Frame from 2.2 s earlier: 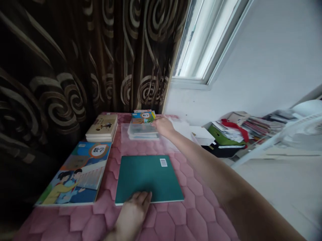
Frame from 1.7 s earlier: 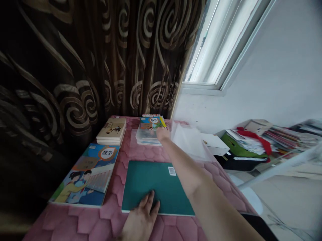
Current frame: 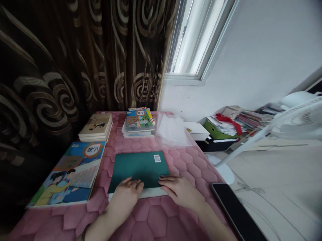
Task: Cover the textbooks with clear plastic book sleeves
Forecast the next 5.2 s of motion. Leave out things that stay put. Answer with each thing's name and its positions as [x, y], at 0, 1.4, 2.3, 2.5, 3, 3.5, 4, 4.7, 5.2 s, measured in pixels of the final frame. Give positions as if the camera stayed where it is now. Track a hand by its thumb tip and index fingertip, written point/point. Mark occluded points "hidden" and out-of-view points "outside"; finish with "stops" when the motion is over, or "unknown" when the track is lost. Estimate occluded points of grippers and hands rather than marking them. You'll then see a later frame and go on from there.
clear plastic book sleeve: [139, 135] [137, 137] [135, 142] [135, 143] [133, 141] [138, 142] stops
left hand: [136, 190]/[143, 186] [123, 137]/[121, 136] [120, 152]/[119, 144] [120, 153]/[118, 145] [119, 152]/[116, 146] stops
right hand: [162, 187]/[155, 185] [125, 169]/[123, 156] [124, 168]/[123, 156] [126, 168]/[123, 157] [147, 151]/[149, 140] [155, 146]/[162, 137] [157, 146]/[162, 138] [159, 146]/[159, 143] [161, 146]/[160, 143]

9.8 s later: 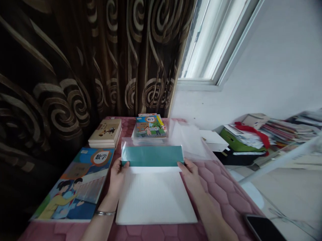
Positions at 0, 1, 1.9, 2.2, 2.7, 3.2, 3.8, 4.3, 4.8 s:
right hand: [178, 162]/[177, 164] [178, 160]/[184, 169] unknown

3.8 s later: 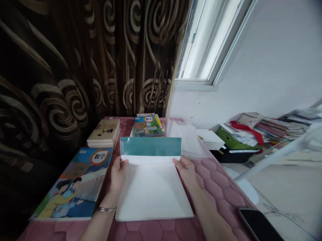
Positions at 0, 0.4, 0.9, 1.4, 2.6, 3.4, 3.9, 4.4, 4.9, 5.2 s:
teal green notebook: [152, 177] [152, 177] [152, 177] [152, 177] [152, 187] [152, 196] [152, 195] [151, 194] [148, 193] [149, 193]
clear plastic book sleeve: [151, 146] [151, 146] [150, 145] [150, 144] hidden [149, 161] stops
left hand: [127, 160]/[126, 159] [128, 160]/[126, 159] [127, 160]/[126, 159] [127, 159]/[124, 157] [148, 238]/[156, 225] [145, 178]/[140, 164] [146, 176]/[141, 167] [147, 168]/[142, 158] [142, 168]/[141, 156] [141, 164]/[133, 154]

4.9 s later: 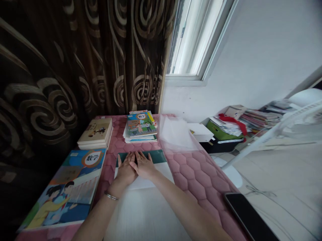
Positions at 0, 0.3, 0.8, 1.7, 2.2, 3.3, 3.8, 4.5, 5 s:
left hand: [136, 166]/[135, 154] [135, 162]/[127, 153] [131, 161]/[120, 153] [132, 163]/[127, 154] [128, 163]/[120, 154] [120, 178]/[118, 172] [121, 178]/[118, 172] [120, 178]/[118, 171] [121, 177]/[121, 169]
right hand: [130, 161]/[134, 153] [145, 158]/[152, 151] [150, 157]/[159, 150] [135, 159]/[142, 151] [152, 158]/[160, 150] [114, 162]/[124, 157] [114, 164]/[123, 161] [121, 161]/[124, 158] [163, 171]/[159, 169]

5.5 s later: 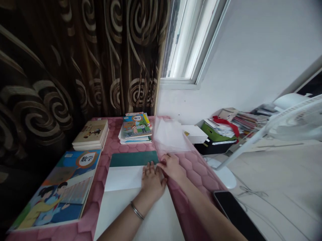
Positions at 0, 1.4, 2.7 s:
right hand: [159, 163]/[160, 163] [155, 150]/[162, 145] [157, 160]/[163, 157]

